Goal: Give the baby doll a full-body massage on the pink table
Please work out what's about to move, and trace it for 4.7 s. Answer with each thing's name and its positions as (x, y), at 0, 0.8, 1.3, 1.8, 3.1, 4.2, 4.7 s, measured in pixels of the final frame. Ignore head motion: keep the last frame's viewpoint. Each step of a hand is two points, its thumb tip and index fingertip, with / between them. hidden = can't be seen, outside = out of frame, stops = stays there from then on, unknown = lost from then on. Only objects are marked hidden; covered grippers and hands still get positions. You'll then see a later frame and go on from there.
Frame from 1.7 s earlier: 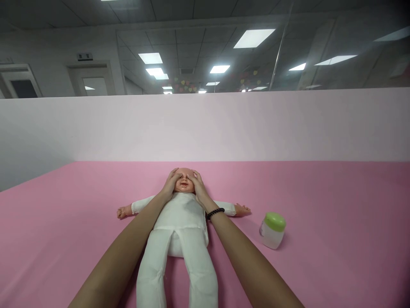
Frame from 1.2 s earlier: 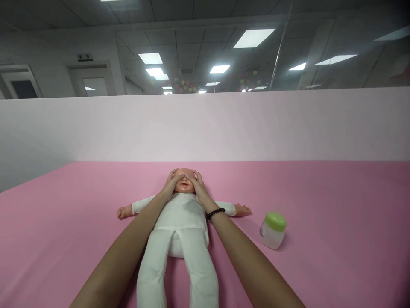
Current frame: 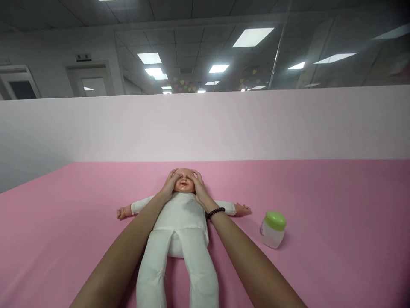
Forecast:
left hand: (182, 174)/(179, 169) (182, 173)/(179, 169) (182, 176)/(179, 169) (183, 187)/(177, 169) stops
right hand: (189, 175)/(191, 170) (189, 176)/(192, 171) (187, 178)/(191, 168) (187, 187)/(192, 169) stops

